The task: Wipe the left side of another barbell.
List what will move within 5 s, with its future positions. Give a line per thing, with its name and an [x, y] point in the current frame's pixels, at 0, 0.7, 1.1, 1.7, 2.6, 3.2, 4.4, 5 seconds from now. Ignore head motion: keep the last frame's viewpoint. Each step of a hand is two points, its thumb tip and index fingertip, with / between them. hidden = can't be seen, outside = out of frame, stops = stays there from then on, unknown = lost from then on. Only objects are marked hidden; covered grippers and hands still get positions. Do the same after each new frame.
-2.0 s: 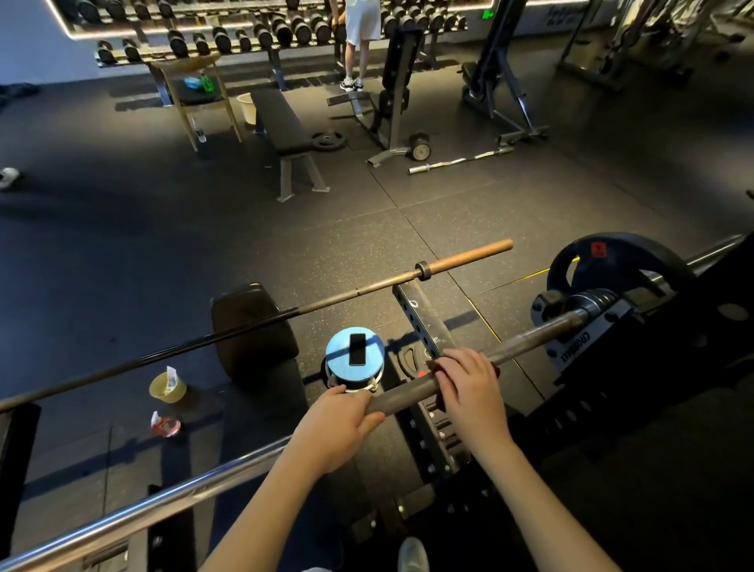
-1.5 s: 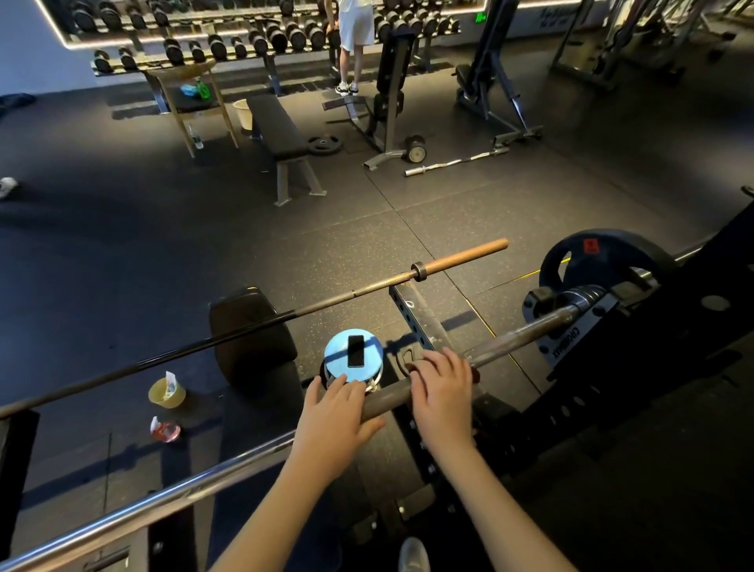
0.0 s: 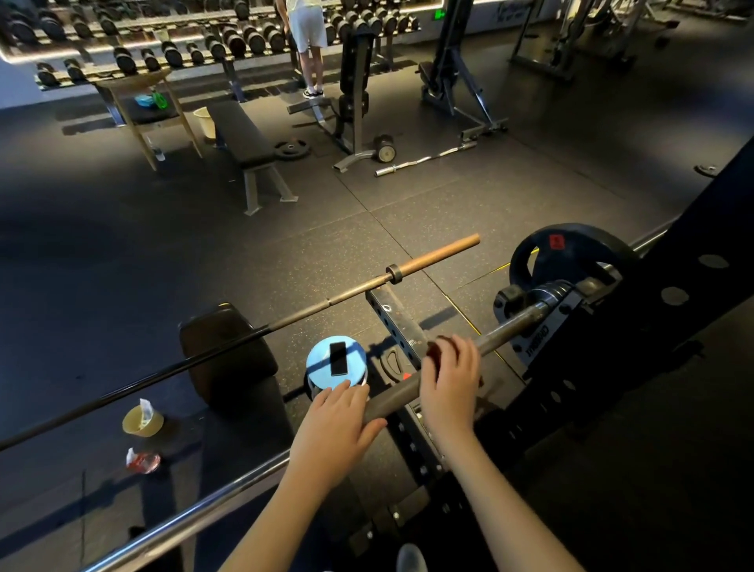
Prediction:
dark red cloth: [445, 356] [463, 336] [470, 350] [474, 350] [472, 350] [447, 375] [453, 366] [449, 362]
right hand: [430, 360]/[431, 345] [450, 337]/[458, 325] [468, 338]/[464, 327] [454, 344]/[452, 333] [448, 346]/[444, 335] [453, 351]/[442, 342] [424, 367]/[416, 364] [443, 351]/[436, 350]

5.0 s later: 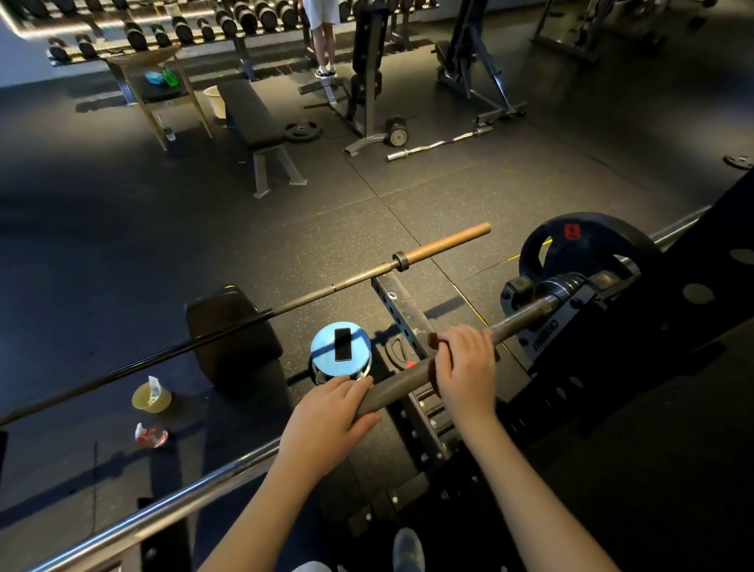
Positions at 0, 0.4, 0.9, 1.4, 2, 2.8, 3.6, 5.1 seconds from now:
dark red cloth: [450, 354] [421, 365] [403, 380] [383, 395] [393, 395] [446, 361] [453, 348] [483, 330]
left hand: [382, 411]/[378, 368] [340, 433]/[331, 411] [330, 431]/[329, 416] [327, 427]/[333, 404] [332, 429]/[336, 398] [389, 404]/[400, 361] [393, 416]/[385, 390] [392, 404]/[374, 366]
right hand: [445, 342]/[438, 340] [417, 360]/[413, 351] [371, 379]/[368, 378] [342, 405]/[336, 398] [399, 376]/[393, 364] [459, 342]/[455, 326] [458, 348]/[458, 326] [480, 317]/[473, 316]

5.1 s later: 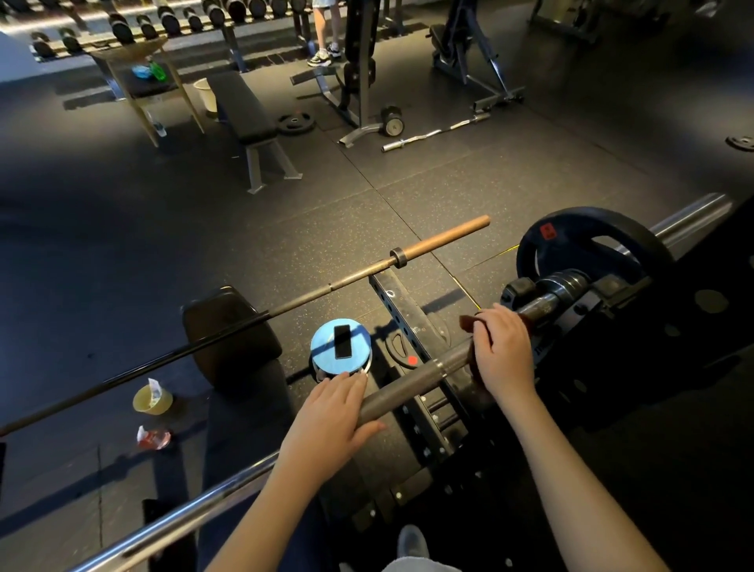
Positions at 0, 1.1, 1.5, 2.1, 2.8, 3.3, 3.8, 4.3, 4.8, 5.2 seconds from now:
dark red cloth: [483, 336] [437, 380] [430, 380] [433, 364] [416, 386] [402, 385] [356, 412] [346, 449] [370, 405] [359, 415]
left hand: [389, 422]/[371, 377] [388, 413]/[377, 373] [386, 414]/[372, 370] [350, 435]/[333, 406] [327, 433]/[332, 408] [297, 441]/[306, 421] [287, 451]/[289, 428] [257, 467]/[278, 445] [256, 469]/[276, 451] [267, 470]/[277, 456]
right hand: [479, 323]/[473, 321] [435, 356]/[430, 351] [428, 359]/[422, 358] [415, 361]/[413, 360] [416, 365]/[413, 361] [372, 387]/[370, 387] [330, 421]/[329, 414] [346, 407]/[349, 400] stops

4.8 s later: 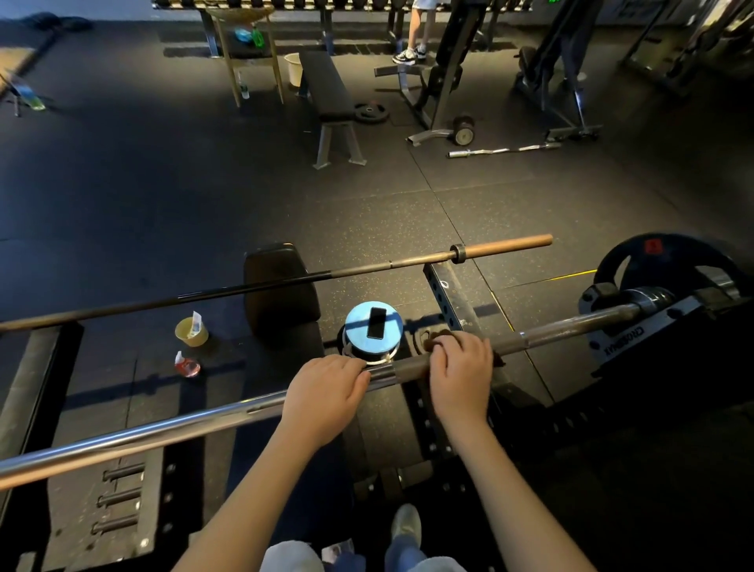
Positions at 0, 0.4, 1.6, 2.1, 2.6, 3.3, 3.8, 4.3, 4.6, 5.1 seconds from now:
dark red cloth: [457, 353] [444, 359] [479, 350] [495, 356] [508, 342] [511, 352] [552, 338] [563, 322] [551, 325] [555, 321]
left hand: [371, 368]/[369, 368] [374, 375]/[369, 373] [433, 373]/[415, 371] [434, 373]/[416, 367] [446, 364]/[434, 363] [456, 365]/[450, 329] [461, 363]/[455, 332] stops
right hand: [444, 345]/[436, 347] [441, 348]/[435, 346] [483, 344]/[471, 340] [501, 337]/[492, 336] [514, 327]/[510, 323] [517, 326]/[509, 329] [559, 315]/[557, 319] [563, 314]/[569, 314] [558, 314]/[551, 313] [563, 308]/[558, 313]

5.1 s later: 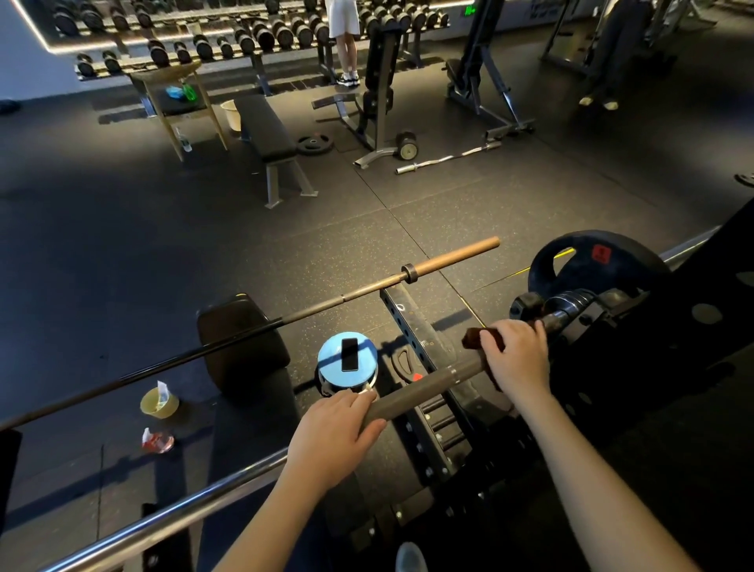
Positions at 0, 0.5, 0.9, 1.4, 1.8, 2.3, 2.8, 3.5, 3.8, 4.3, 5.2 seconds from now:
dark red cloth: [483, 343] [462, 359] [458, 359] [431, 378] [413, 387] [417, 398] [423, 381] [379, 416] [368, 420] [424, 378] [460, 361]
left hand: [387, 411]/[383, 381] [385, 411]/[381, 389] [386, 413]/[382, 395] [380, 416]/[375, 401] [338, 431]/[338, 412] [342, 432]/[338, 427] [320, 441]/[320, 420] [305, 450]/[309, 427] [308, 449]/[309, 434] [323, 441]/[326, 422] [386, 418]/[372, 413]
right hand: [487, 329]/[486, 334] [447, 358]/[440, 360] [438, 366]/[432, 367] [417, 372]/[411, 372] [401, 382]/[397, 378] [413, 375]/[412, 372] [396, 385]/[395, 385] [370, 394]/[372, 396] [358, 407]/[358, 403] [403, 382]/[403, 379] [441, 371]/[435, 364]

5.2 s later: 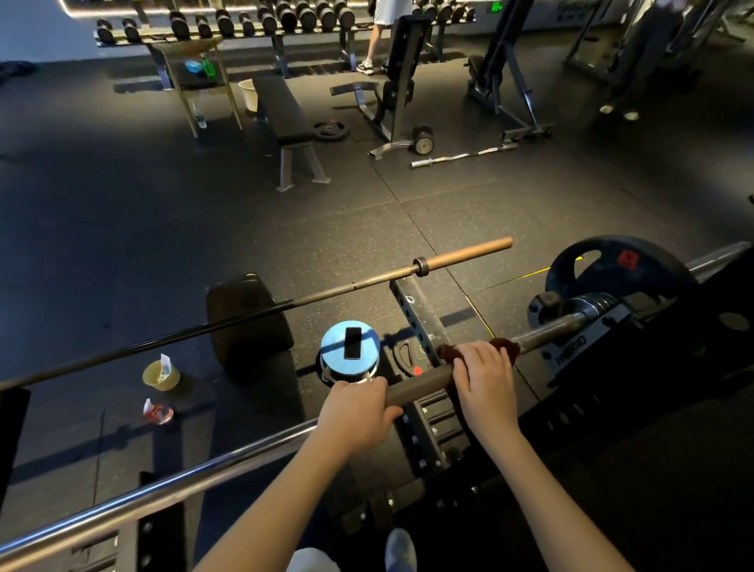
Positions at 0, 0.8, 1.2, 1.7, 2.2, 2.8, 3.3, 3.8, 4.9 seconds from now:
dark red cloth: [478, 353] [484, 354] [483, 363] [502, 359] [510, 339] [480, 365] [472, 354] [433, 381] [411, 380]
left hand: [404, 401]/[389, 396] [394, 388]/[383, 361] [391, 390]/[381, 367] [395, 393]/[380, 361] [391, 395]/[380, 361] [393, 392]/[382, 363] [385, 389]/[380, 364] [344, 402]/[338, 379] [325, 410]/[323, 392]
right hand: [460, 361]/[453, 353] [476, 345]/[472, 340] [485, 342]/[481, 339] [510, 331]/[507, 329] [498, 333]/[493, 333] [487, 338]/[477, 339] [446, 355]/[441, 354] [426, 371]/[420, 363] [384, 387]/[378, 384]

